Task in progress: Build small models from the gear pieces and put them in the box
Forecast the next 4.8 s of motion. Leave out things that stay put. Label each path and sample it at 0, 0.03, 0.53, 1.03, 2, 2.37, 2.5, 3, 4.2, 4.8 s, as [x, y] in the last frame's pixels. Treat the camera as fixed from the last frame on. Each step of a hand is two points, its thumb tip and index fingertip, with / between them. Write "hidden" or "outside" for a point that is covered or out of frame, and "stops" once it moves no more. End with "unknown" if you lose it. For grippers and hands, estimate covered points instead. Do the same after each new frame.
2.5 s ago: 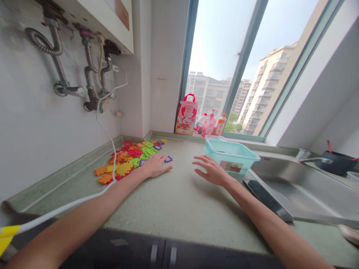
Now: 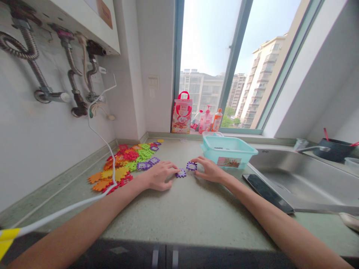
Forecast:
purple gear piece: [192, 166] [191, 166] [181, 172] [186, 168] [182, 171] [183, 171] [181, 169] [181, 171] [176, 166] [173, 172]
purple gear piece: [181, 174] [181, 174] [179, 175] hidden hidden hidden hidden hidden [175, 161] [176, 160]
purple gear piece: [154, 161] [154, 161] [157, 161] [173, 166] [178, 173] [179, 173] [178, 171] [178, 173] hidden hidden
purple gear piece: [144, 166] [144, 166] [144, 166] [144, 166] [144, 166] [148, 165] [150, 163] [152, 163] [163, 172] [163, 171]
left hand: [171, 183]/[182, 174] [171, 182]/[182, 173] [162, 167]/[156, 162] [172, 175]/[175, 169] [147, 161]/[144, 162] [146, 168]/[144, 164] [147, 169]/[146, 165] [153, 168]/[153, 165] [163, 177]/[163, 170] [168, 179]/[168, 171]
right hand: [196, 172]/[190, 164] [195, 172]/[190, 163] [184, 179]/[181, 175] [190, 172]/[187, 166] [185, 177]/[182, 171] [187, 175]/[184, 170] [185, 174]/[182, 169] [184, 177]/[181, 171] [178, 171]/[178, 166] [178, 178]/[175, 172]

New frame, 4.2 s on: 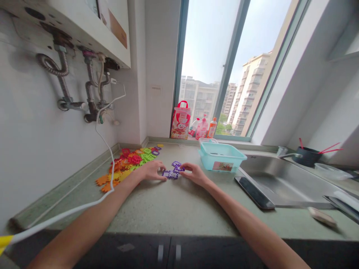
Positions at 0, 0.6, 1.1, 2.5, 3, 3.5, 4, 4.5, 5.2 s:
purple gear piece: [178, 169] [175, 174] [178, 171] [175, 176] [178, 180] stops
purple gear piece: [176, 164] [176, 164] [176, 164] [176, 164] [176, 164] [176, 164] [176, 164] [180, 175] [186, 176]
purple gear piece: [155, 152] [155, 152] [155, 152] [155, 152] [155, 152] [165, 156] [175, 160] [175, 169] [173, 171]
purple gear piece: [157, 149] [157, 149] [157, 149] [157, 149] [157, 149] [166, 154] [177, 160] [181, 167] [186, 172]
left hand: [166, 179]/[165, 173] [171, 180]/[170, 174] [171, 179]/[171, 174] [173, 183]/[173, 176] [170, 166]/[173, 160] [168, 150]/[164, 149] [176, 161]/[178, 162] [174, 171]/[179, 170] [174, 175]/[175, 166]
right hand: [180, 173]/[180, 169] [180, 180]/[177, 175] [182, 177]/[178, 171] [188, 168]/[182, 161] [180, 174]/[178, 162] [184, 170]/[181, 163] [186, 170]/[182, 161] [186, 176]/[182, 171] [188, 182]/[186, 174]

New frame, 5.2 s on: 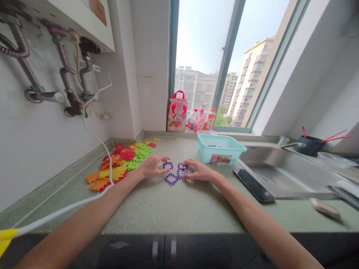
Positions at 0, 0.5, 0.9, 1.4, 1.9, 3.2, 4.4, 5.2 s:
purple gear piece: [172, 179] [171, 178] [171, 178] [171, 177] [172, 177] [172, 172] [202, 141] [215, 145]
purple gear piece: [182, 170] [184, 170] [184, 168] [185, 168] [194, 149] hidden hidden hidden
purple gear piece: [168, 166] [170, 175] hidden hidden hidden hidden hidden hidden
left hand: [169, 170]/[170, 161] [169, 186]/[175, 168] [169, 185]/[175, 168] [170, 184]/[174, 170] [170, 185]/[172, 175] [172, 179]/[171, 168] [173, 175]/[172, 156] [166, 167]/[166, 161]
right hand: [184, 177]/[182, 169] [184, 178]/[180, 165] [185, 164]/[183, 161] [185, 172]/[182, 164] [196, 154]/[194, 148] [178, 180]/[174, 170] [204, 148]/[204, 143] [215, 145]/[215, 141]

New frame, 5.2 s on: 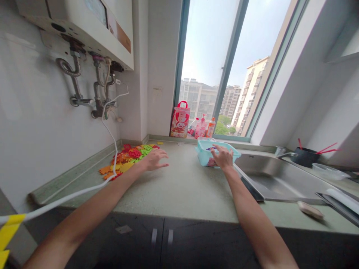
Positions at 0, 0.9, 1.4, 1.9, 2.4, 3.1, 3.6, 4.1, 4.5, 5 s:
green gear piece: hidden [142, 160] [142, 160] [146, 156] [163, 172] [184, 179] [187, 180] [187, 180] [183, 172] [184, 169]
green gear piece: hidden hidden hidden hidden [159, 169] [178, 173] [174, 166] stops
green gear piece: hidden hidden hidden hidden [162, 163] [177, 167] [177, 168] [173, 167] [174, 169] [175, 163]
orange gear piece: hidden hidden hidden hidden [157, 157] [169, 153] stops
left hand: [168, 165]/[168, 160] [122, 176]/[126, 166] [123, 182]/[132, 168] [124, 175]/[125, 166] [130, 179]/[132, 163] [165, 159]/[162, 149] [172, 172]/[178, 168] [169, 170]/[170, 167] [170, 169]/[175, 167] [170, 169]/[173, 166]
right hand: [212, 149]/[212, 146] [182, 168]/[177, 157] [153, 175]/[152, 163] [135, 163]/[141, 150] [162, 171]/[163, 163] [176, 175]/[175, 163] [180, 170]/[175, 167] [179, 169]/[179, 168] [181, 179]/[186, 177] [182, 173]/[181, 171]

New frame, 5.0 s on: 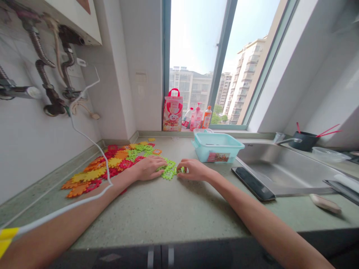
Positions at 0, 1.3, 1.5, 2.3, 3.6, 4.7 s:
green gear piece: [181, 170] [175, 168] [175, 168] [213, 134] [208, 143] [208, 143]
green gear piece: [169, 164] [162, 158] [162, 158] [162, 158] [162, 158] [164, 164]
right hand: [179, 175]/[177, 173] [177, 175]/[175, 168] [179, 174]/[176, 169] [213, 138]/[214, 134] [174, 176]/[174, 173] [172, 178]/[169, 172]

